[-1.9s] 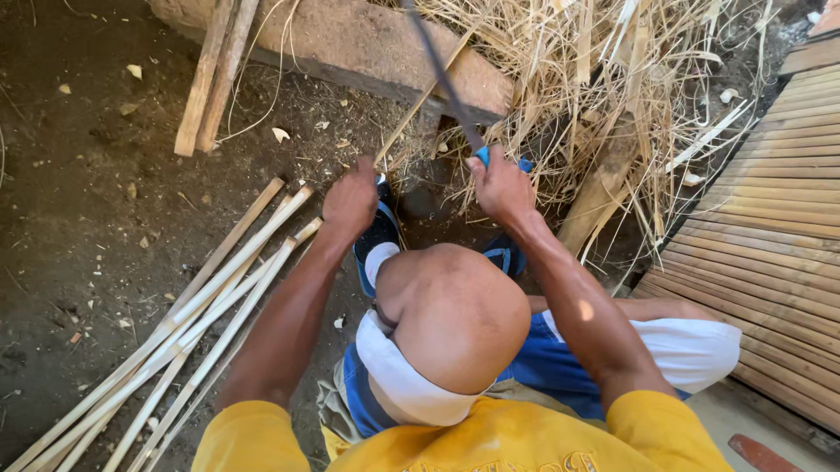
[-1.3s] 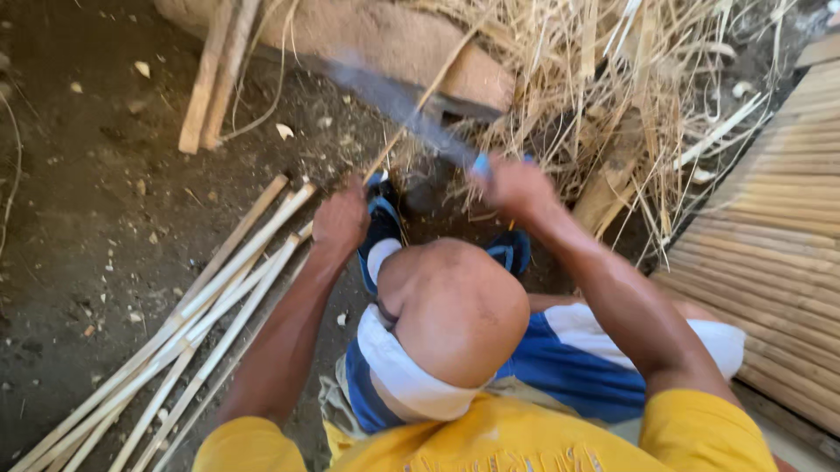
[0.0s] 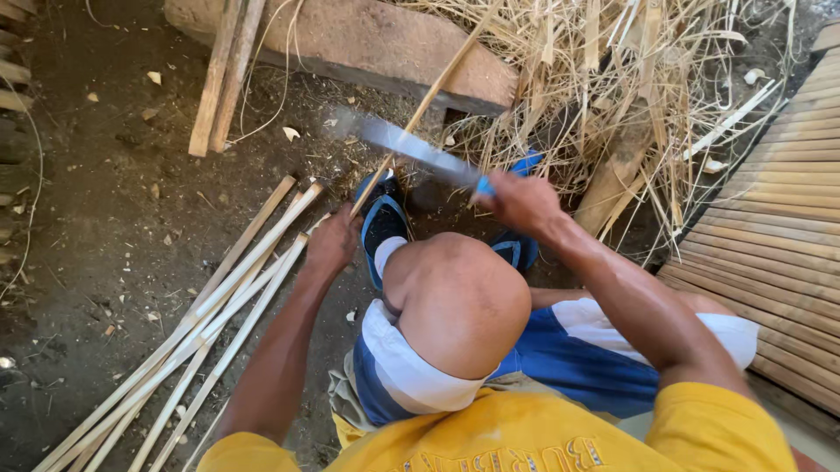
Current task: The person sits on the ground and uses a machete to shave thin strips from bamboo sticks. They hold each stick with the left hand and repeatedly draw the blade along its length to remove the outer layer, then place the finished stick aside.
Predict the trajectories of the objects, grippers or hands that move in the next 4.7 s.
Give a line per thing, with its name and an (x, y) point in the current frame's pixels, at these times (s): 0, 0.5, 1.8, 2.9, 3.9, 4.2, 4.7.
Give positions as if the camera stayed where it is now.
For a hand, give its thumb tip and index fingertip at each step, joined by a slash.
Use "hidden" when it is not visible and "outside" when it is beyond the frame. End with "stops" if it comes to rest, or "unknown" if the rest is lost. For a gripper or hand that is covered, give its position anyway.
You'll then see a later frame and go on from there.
machete with blue handle: (417, 149) (440, 117) (454, 88) (484, 81) (497, 71) (479, 88) (383, 168)
long pale bamboo strip: (361, 201) (379, 185) (361, 201) (341, 165) (379, 122) (401, 160) (385, 161)
left hand: (358, 223)/(350, 217) (382, 198)/(371, 186) (361, 219)/(356, 219) (347, 157)/(357, 149) (375, 143)/(375, 154) (401, 176)/(407, 182) (365, 207)/(361, 209)
right hand: (482, 198)/(500, 188) (480, 186)/(504, 185) (503, 157)/(520, 160) (510, 150)/(528, 148) (496, 167)/(512, 171) (508, 171)/(521, 159) (458, 212)/(479, 199)

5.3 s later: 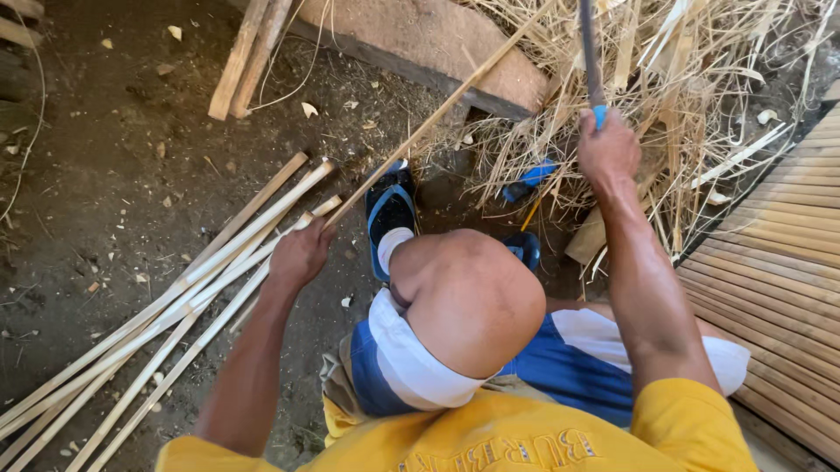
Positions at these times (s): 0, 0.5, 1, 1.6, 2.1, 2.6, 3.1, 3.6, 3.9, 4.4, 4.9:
machete with blue handle: (592, 59) (438, 120) (428, 124) (522, 80) (443, 127) (507, 80) (454, 118) (445, 102) (586, 74) (545, 71) (398, 190)
long pale bamboo strip: (381, 170) (385, 156) (392, 165) (363, 189) (371, 194) (372, 188) (412, 154) (418, 145) (355, 197) (356, 192) (378, 188)
left hand: (334, 229)/(325, 224) (353, 206)/(342, 205) (372, 198)/(356, 196) (339, 219)/(329, 214) (353, 217)/(354, 213) (355, 211)/(347, 211) (414, 162)/(411, 160) (412, 161)/(418, 153) (343, 219)/(335, 203) (353, 215)/(338, 213) (365, 211)/(361, 213)
right hand: (575, 117)/(583, 136) (502, 181)/(522, 177) (478, 193)/(498, 191) (541, 146)/(561, 154) (506, 189)/(520, 180) (540, 151)/(560, 156) (518, 171)/(540, 170) (488, 174)/(507, 173) (586, 122)/(587, 144) (559, 134)/(577, 147) (474, 220)/(491, 215)

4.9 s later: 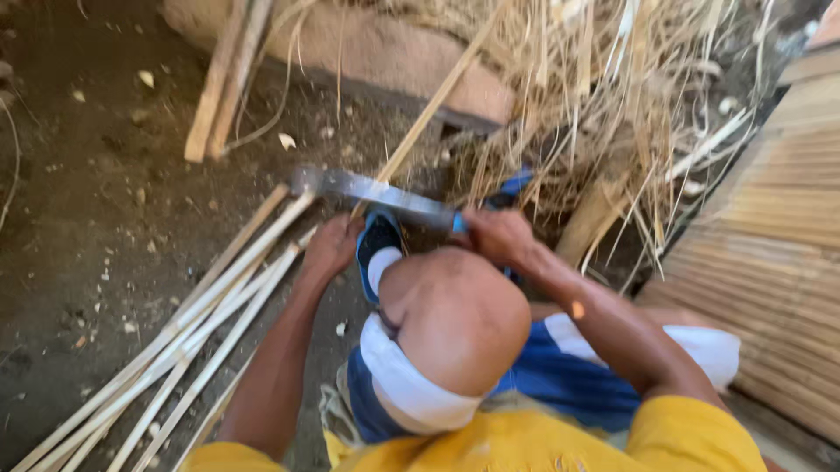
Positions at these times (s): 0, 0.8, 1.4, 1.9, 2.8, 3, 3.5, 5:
machete with blue handle: (387, 198) (479, 85) (442, 96) (424, 104) (424, 113) (446, 97) (452, 95) (552, 60)
long pale bamboo strip: (367, 197) (340, 211) (362, 181) (388, 160) (376, 192) (364, 197) (362, 176) (343, 218)
left hand: (355, 221)/(352, 222) (328, 239)/(319, 228) (358, 202)/(347, 188) (387, 174)/(377, 164) (371, 200)/(372, 209) (355, 226)/(358, 228) (364, 195)/(350, 188) (334, 235)/(330, 228)
right hand: (464, 224)/(481, 218) (515, 157)/(534, 163) (493, 165)/(510, 161) (471, 177)/(488, 176) (475, 183)/(493, 176) (495, 163)/(514, 159) (501, 158)/(523, 156) (550, 123)/(567, 130)

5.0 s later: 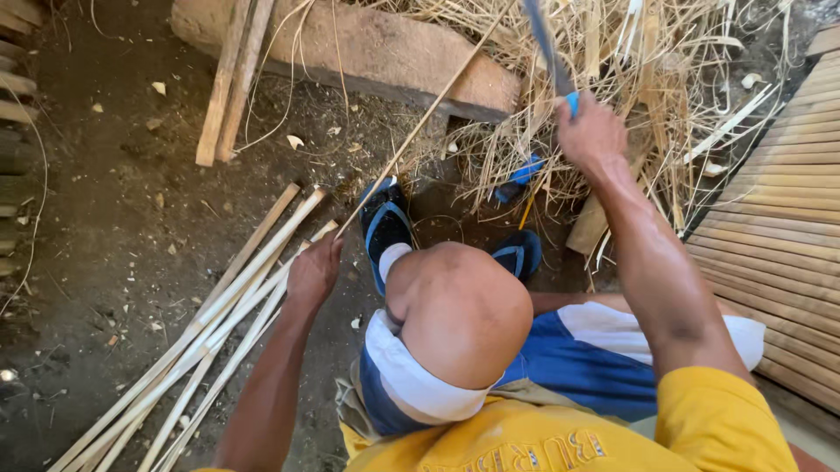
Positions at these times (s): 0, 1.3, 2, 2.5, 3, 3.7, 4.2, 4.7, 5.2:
machete with blue handle: (551, 52) (486, 73) (473, 84) (455, 68) (462, 40) (485, 90) (420, 91) (415, 75) (471, 45)
long pale bamboo strip: (348, 223) (264, 223) outside outside outside (289, 6) outside (282, 10) outside
left hand: (339, 241)/(336, 233) (295, 162)/(303, 143) outside outside outside (316, 2)/outside outside (267, 30)/(325, 9) outside
right hand: (552, 117)/(570, 122) (508, 163)/(524, 148) (481, 135)/(492, 116) (474, 130)/(485, 113) (481, 117)/(492, 105) (497, 134)/(510, 129) (468, 193)/(472, 173) (478, 178)/(480, 172) (492, 152)/(487, 166)

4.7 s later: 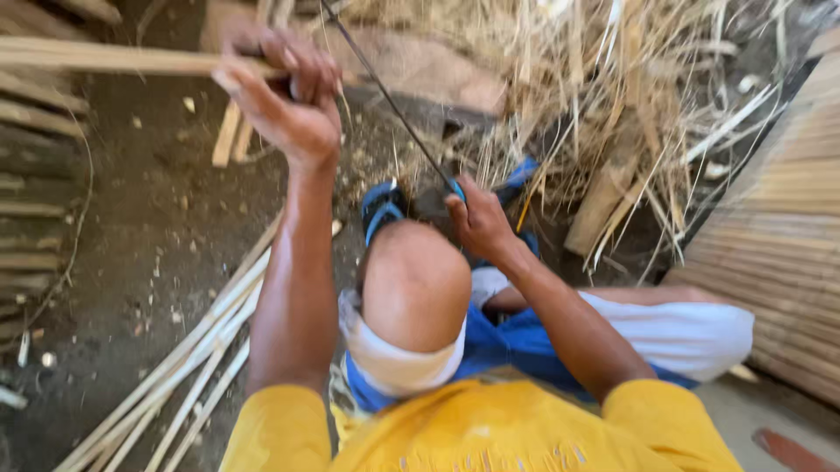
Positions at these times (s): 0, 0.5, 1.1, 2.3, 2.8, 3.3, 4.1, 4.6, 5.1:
machete with blue handle: (391, 102) (439, 73) (456, 90) (430, 71) (371, 166) (346, 133) (408, 88) (476, 96) (469, 108)
long pale bamboo strip: (210, 63) (291, 31) (319, 34) (173, 256) (188, 355) (177, 345) (177, 345) hidden hidden
rough tan bamboo strip: (247, 131) (247, 131) (247, 131) (247, 131) (247, 131) (247, 131) (256, 78) (406, 61) (454, 95)
left hand: (224, 76)/(277, 56) (278, 41)/(303, 16) outside/(305, 1) (299, 164)/(296, 156) (275, 231)/(278, 228) (298, 175)/(300, 172) (284, 146)/(315, 149) (409, 141)/(408, 147) (387, 192)/(372, 189)
right hand: (455, 192)/(460, 186) (466, 167)/(466, 180) (479, 150)/(482, 157) (464, 145)/(468, 156) (392, 193)/(402, 185) (390, 187)/(405, 193) (443, 174)/(444, 186) (491, 181)/(487, 194) (497, 189)/(508, 179)

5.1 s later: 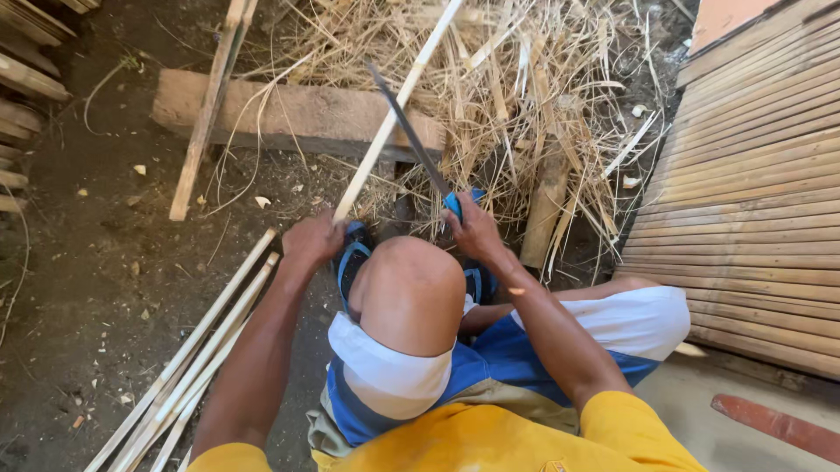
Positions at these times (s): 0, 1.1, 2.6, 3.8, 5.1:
machete with blue handle: (413, 139) (352, 215) (348, 187) (393, 131) (365, 154)
rough tan bamboo strip: (394, 114) (376, 180) (402, 124) (383, 162) (379, 180)
left hand: (344, 223)/(329, 222) (339, 247)/(342, 265) (355, 215)/(364, 230) (340, 248)/(338, 265) (351, 223)/(360, 235)
right hand: (447, 210)/(457, 200) (429, 214)/(438, 202) (416, 221)/(430, 210) (441, 186)/(457, 185) (415, 205)/(432, 203)

